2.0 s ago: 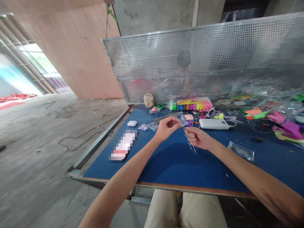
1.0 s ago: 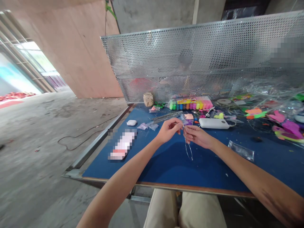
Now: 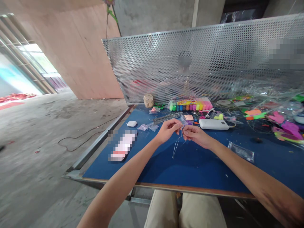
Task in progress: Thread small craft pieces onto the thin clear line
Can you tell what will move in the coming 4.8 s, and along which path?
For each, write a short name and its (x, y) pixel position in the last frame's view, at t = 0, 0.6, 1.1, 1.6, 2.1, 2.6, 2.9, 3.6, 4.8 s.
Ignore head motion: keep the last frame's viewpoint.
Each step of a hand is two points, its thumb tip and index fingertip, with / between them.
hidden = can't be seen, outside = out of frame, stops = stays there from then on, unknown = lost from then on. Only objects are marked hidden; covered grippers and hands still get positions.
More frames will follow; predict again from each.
thin clear looped line: (178, 141) (176, 136) (180, 134) (190, 138) (180, 137) (178, 132) (178, 134) (178, 137) (173, 135)
left hand: (182, 124)/(182, 128) (180, 122)/(179, 126) (184, 128)/(183, 122) (187, 130)/(187, 128) (186, 127)/(185, 130) (185, 125)/(184, 127) (185, 126)/(185, 128) (182, 125)/(180, 126) (182, 132)/(185, 132)
right hand: (184, 133)/(184, 134) (184, 130)/(182, 131) (188, 127)/(186, 126) (187, 129)/(185, 128) (186, 128)/(185, 130) (187, 126)/(187, 127) (187, 127)/(187, 127) (187, 128)/(186, 131) (184, 136)/(184, 137)

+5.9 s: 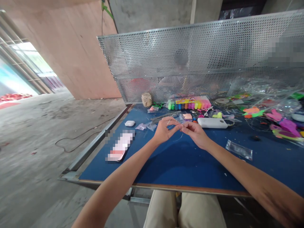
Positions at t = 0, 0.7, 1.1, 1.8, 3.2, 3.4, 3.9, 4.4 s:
thin clear looped line: (177, 131) (181, 132) (181, 139) (187, 136) (175, 131) (176, 131) (175, 129) (179, 141)
left hand: (182, 127)/(183, 127) (180, 127)/(183, 126) (183, 134)/(184, 131) (185, 140)/(188, 134) (184, 127)/(182, 130) (184, 126)/(182, 128) (183, 125)/(178, 128) (181, 130)/(182, 125)
right hand: (182, 129)/(184, 131) (186, 125)/(186, 128) (187, 133)/(184, 135) (188, 139)/(185, 141) (183, 130)/(182, 130) (183, 130)/(182, 128) (183, 129)/(183, 129) (185, 134)/(187, 139)

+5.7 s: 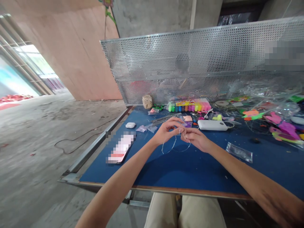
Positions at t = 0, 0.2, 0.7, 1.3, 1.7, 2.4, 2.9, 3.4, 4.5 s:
thin clear looped line: (176, 141) (175, 140) (178, 139) (177, 134) (178, 131) (181, 139) (180, 139) (180, 134) (175, 134)
left hand: (182, 130)/(184, 130) (182, 130)/(186, 130) (184, 135)/(186, 133) (183, 130)/(181, 131) (183, 127)/(181, 123) (182, 134)/(182, 132) (183, 140)/(186, 133) (185, 133)/(185, 131) (183, 127)/(179, 130)
right hand: (185, 136)/(186, 138) (185, 136)/(186, 141) (184, 136)/(184, 139) (183, 131)/(183, 136) (184, 129)/(184, 134) (187, 132)/(188, 138) (187, 134)/(186, 136) (185, 132)/(184, 135) (184, 132)/(182, 134)

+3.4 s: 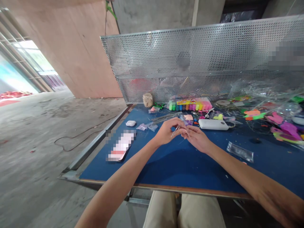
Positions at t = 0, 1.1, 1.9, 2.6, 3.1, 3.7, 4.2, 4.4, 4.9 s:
thin clear looped line: (181, 133) (175, 133) (180, 136) (177, 139) (180, 138) (179, 136) (180, 133) (184, 134) (184, 141)
left hand: (186, 132)/(186, 130) (184, 126)/(180, 129) (186, 126)/(183, 128) (183, 128)/(186, 125) (184, 133)/(184, 127) (182, 129)/(182, 127) (182, 127)/(183, 126) (180, 129)/(182, 129) (182, 138)/(182, 136)
right hand: (186, 131)/(185, 134) (185, 131)/(183, 133) (185, 130)/(186, 135) (181, 135)/(183, 142) (185, 132)/(184, 136) (184, 131)/(184, 136) (185, 128)/(185, 132) (190, 127)/(190, 133) (188, 132)/(189, 138)

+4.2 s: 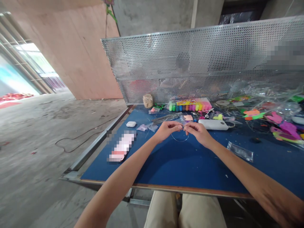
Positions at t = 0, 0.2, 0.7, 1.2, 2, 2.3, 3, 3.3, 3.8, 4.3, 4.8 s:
thin clear looped line: (180, 133) (183, 135) (184, 141) (179, 139) (181, 144) (184, 147) (178, 132) (177, 133) (178, 137) stops
left hand: (182, 128)/(183, 127) (180, 129)/(182, 129) (182, 138)/(182, 136) (185, 139)/(186, 133) (184, 139)/(185, 134) (186, 140)/(186, 137) (185, 130)/(183, 130) (184, 129)/(181, 129) (184, 128)/(181, 127) (184, 127)/(184, 126) (183, 127)/(187, 125)
right hand: (185, 128)/(185, 133) (189, 127)/(190, 133) (188, 132)/(189, 138) (184, 134)/(184, 138) (187, 136)/(186, 141) (188, 140)/(186, 144) (183, 130)/(183, 135) (183, 130)/(182, 134) (184, 131)/(183, 137) stops

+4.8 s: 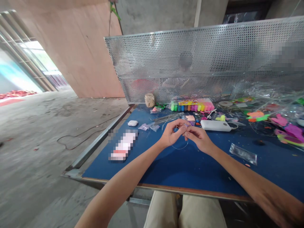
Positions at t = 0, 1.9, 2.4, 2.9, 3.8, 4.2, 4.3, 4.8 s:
thin clear looped line: (180, 139) (187, 129) (186, 129) (188, 126) (184, 128) (184, 128) (184, 128) (184, 131)
right hand: (185, 133)/(185, 139) (190, 124)/(188, 126) (190, 124)/(187, 128) (190, 124)/(188, 128) (186, 128)/(185, 130) (185, 129)/(184, 129) (185, 129)/(184, 129) (186, 129)/(185, 131)

